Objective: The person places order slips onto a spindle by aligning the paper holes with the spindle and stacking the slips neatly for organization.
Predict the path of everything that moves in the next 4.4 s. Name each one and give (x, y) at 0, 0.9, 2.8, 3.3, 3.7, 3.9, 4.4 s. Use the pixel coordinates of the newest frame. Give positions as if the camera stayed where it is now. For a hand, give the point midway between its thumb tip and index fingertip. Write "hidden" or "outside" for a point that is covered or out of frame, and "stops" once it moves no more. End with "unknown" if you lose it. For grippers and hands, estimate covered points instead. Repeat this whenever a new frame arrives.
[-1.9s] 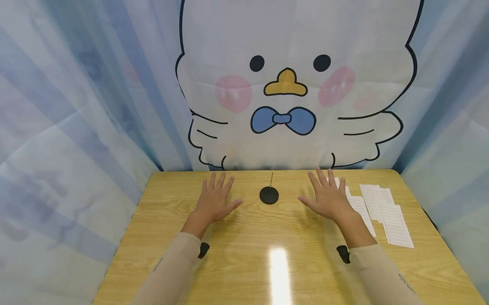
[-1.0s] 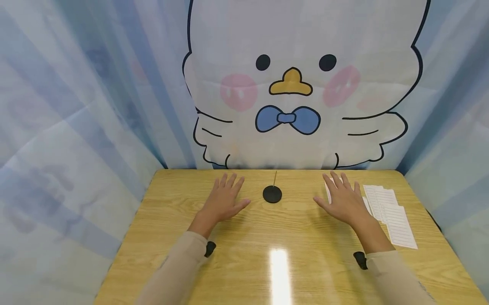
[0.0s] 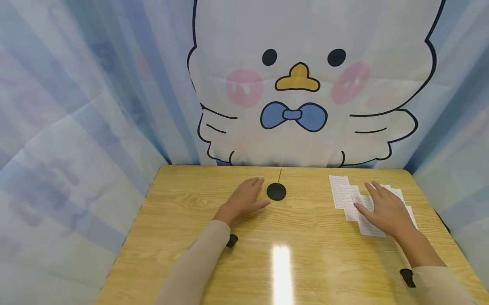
left hand: (268, 189) (276, 187) stops
right hand: (360, 193) (392, 198) (407, 225) (407, 222) unknown

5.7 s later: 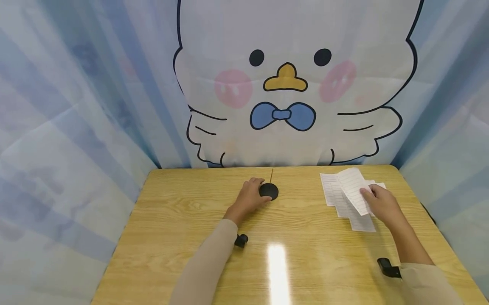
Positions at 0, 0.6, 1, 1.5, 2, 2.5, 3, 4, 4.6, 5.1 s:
white lined order slip: (355, 191) (333, 184) (317, 180) (298, 176) (293, 172) (293, 171) (293, 171) (292, 173) (291, 176) (289, 177)
left hand: (270, 187) (267, 176) (271, 170) (275, 164) stops
right hand: (362, 191) (340, 184) (324, 179) (306, 175) (299, 172) (300, 170) (301, 171) (301, 174) (299, 177) (297, 180)

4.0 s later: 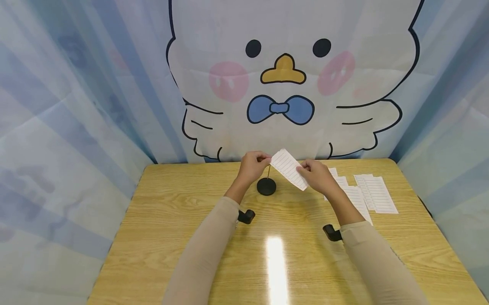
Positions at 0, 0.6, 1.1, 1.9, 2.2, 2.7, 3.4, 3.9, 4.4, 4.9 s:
white lined order slip: (290, 169) (289, 171) (287, 172) (286, 180) (284, 185) (282, 193) (282, 197) stops
left hand: (272, 159) (272, 160) (272, 159) (270, 166) (269, 169) (269, 176) (268, 179) (266, 179) (266, 182) (267, 184)
right hand: (299, 170) (297, 172) (295, 175) (294, 181) (293, 185) (292, 195) (292, 200) (300, 194) (324, 186) (353, 182)

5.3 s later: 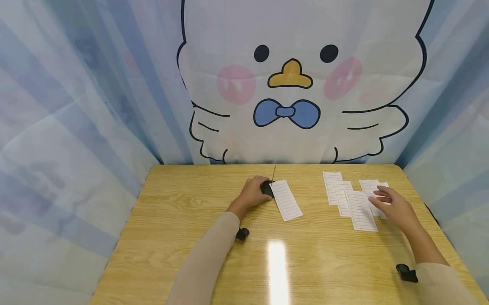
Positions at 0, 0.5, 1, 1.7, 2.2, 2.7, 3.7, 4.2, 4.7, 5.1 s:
white lined order slip: (381, 195) (381, 195) (385, 201) (383, 200) (384, 200) (386, 200) (377, 188) (363, 182) (343, 177) (330, 171)
left hand: (272, 186) (272, 187) (272, 187) (272, 187) (272, 187) (272, 187) (272, 187) (271, 186) (268, 176) (270, 168)
right hand: (372, 190) (389, 195) (394, 206) (393, 208) (393, 208) (397, 205) (397, 192) (380, 186) (360, 180) (347, 173)

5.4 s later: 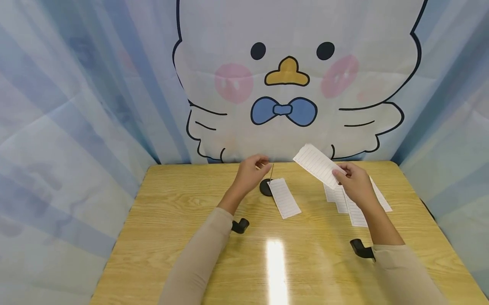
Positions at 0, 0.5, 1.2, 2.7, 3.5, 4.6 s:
white lined order slip: (318, 166) (303, 165) (296, 167) (294, 172) (292, 177) (287, 192)
left hand: (273, 162) (280, 157) (277, 157) (275, 160) (275, 164) (273, 175)
right hand: (334, 168) (319, 167) (312, 169) (306, 178) (305, 184) (298, 200)

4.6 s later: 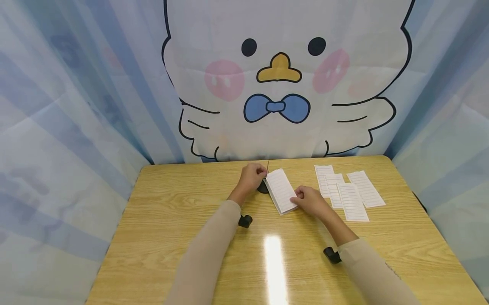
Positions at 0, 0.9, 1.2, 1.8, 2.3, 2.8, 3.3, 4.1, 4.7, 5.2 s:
left hand: (268, 173) (267, 178) (266, 178) (265, 180) stops
right hand: (293, 197) (295, 202) (300, 198) (324, 188) (356, 181) (377, 187) (377, 194) (377, 198) (383, 193) (382, 194)

